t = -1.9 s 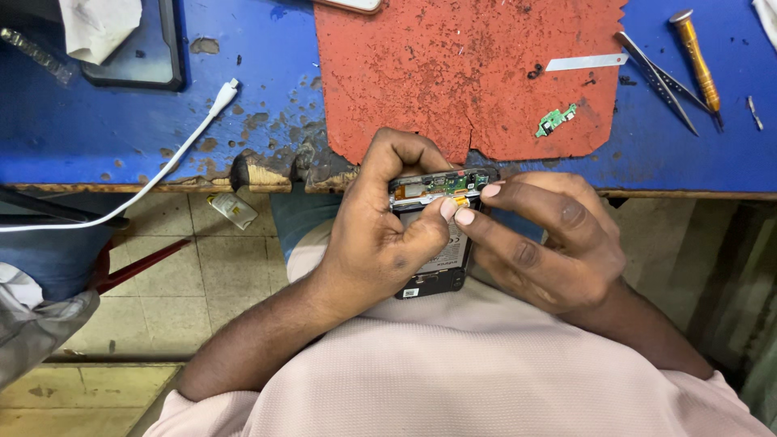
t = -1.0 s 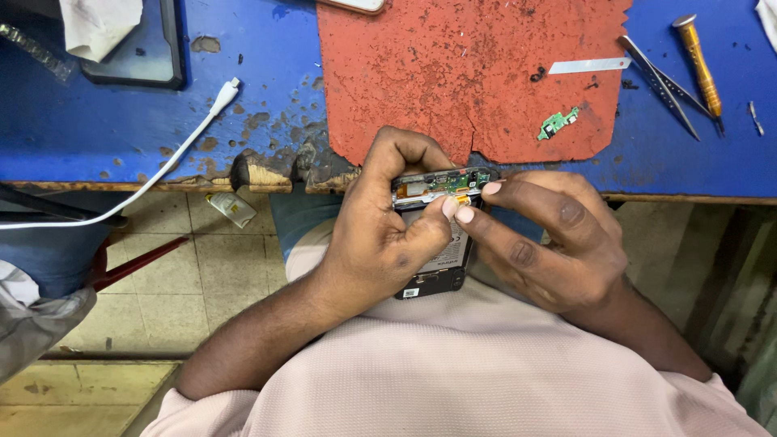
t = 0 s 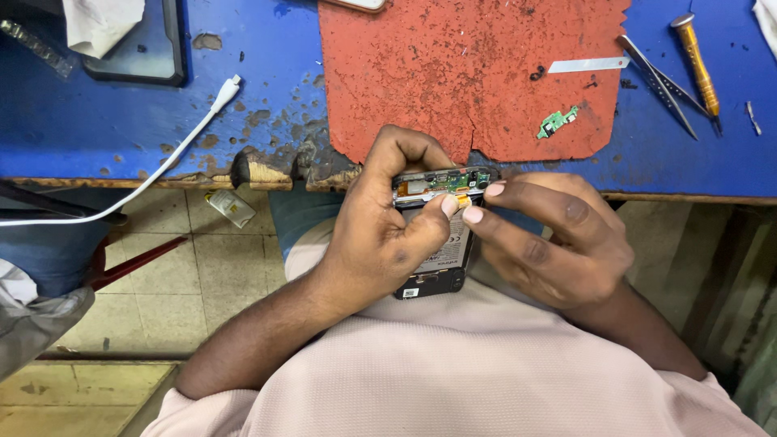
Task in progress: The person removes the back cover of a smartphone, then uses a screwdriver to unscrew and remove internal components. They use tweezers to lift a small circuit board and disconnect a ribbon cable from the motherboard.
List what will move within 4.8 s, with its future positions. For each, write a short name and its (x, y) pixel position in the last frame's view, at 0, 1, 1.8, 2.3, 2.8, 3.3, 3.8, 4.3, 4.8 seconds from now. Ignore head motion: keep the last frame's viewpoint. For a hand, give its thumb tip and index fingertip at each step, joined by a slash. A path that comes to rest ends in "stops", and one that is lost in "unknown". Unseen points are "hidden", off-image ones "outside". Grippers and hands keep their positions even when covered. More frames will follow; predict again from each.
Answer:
left hand: (446, 204)/(439, 166) (441, 181)/(438, 157) (441, 178)/(439, 159) (453, 196)/(447, 162) (452, 194)/(472, 142) (457, 189)/(473, 140) (451, 200)/(459, 135) (460, 182)/(466, 131) (460, 175)/(472, 134)
right hand: (474, 218)/(468, 209) (479, 195)/(468, 186) (481, 195)/(478, 188) (486, 180)/(488, 154) (489, 184)/(491, 167) (490, 182)/(492, 166) (489, 172)/(493, 145) (487, 167)/(494, 151) (491, 165)/(497, 144)

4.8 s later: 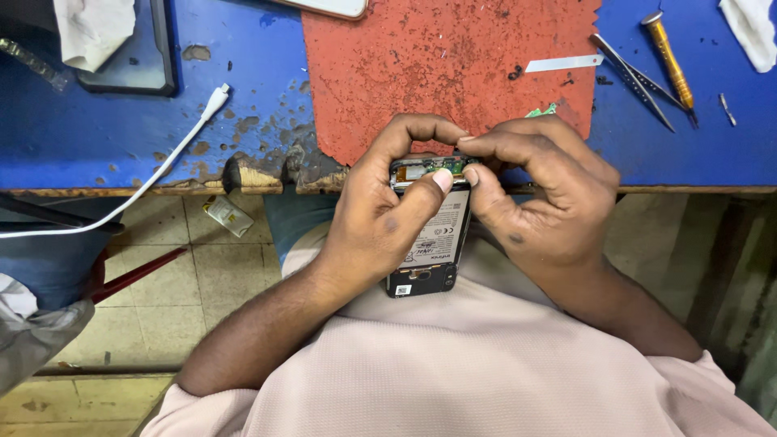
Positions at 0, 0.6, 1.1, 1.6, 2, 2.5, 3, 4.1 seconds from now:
left hand: (446, 176)/(455, 137) (440, 187)/(462, 116) (437, 181)/(459, 114) (435, 176)/(455, 112) (432, 169)/(449, 109) (429, 170)/(445, 105) (423, 168)/(439, 103) (423, 164)/(441, 111)
right hand: (475, 166)/(478, 145) (467, 169)/(477, 155) (462, 169)/(471, 151) (479, 195)/(466, 182) (475, 192)/(458, 177) (469, 194)/(453, 176) (489, 175)/(481, 163) (473, 177)/(469, 167)

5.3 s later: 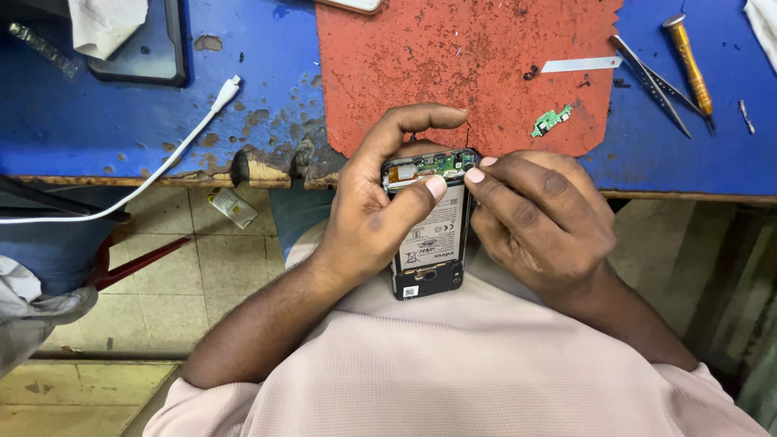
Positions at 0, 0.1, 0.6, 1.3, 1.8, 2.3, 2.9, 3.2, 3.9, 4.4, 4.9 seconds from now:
opened smartphone: (429, 225) (428, 225) (431, 225) (431, 227) (435, 229) (442, 232) (414, 209) (401, 149) (409, 100) (426, 112) (463, 126)
metal tweezers: (656, 81) (656, 81) (656, 81) (656, 81) (656, 81) (656, 81) (656, 81) (675, 34) (580, 106) (491, 178) (551, 159)
gold screwdriver: (691, 69) (691, 69) (691, 69) (691, 69) (691, 69) (691, 69) (691, 69) (712, 44) (729, 64) (729, 64) hidden
left hand: (434, 187)/(446, 123) (436, 185)/(447, 125) (439, 183)/(450, 122) (443, 181)/(453, 114) (447, 188)/(461, 113) (464, 186)/(473, 106) (417, 165)/(415, 101) (366, 115)/(345, 56) (352, 92)/(326, 36) (310, 108)/(319, 40) (350, 155)/(351, 125)
right hand: (486, 188)/(477, 173) (485, 187)/(475, 172) (483, 173)/(485, 166) (478, 173)/(461, 161) (475, 170)/(483, 138) (474, 170)/(479, 143) (627, 89)/(626, 68) (698, 91)/(702, 77) (575, 95)/(584, 78) (445, 173)/(465, 93) (512, 152)/(527, 98)

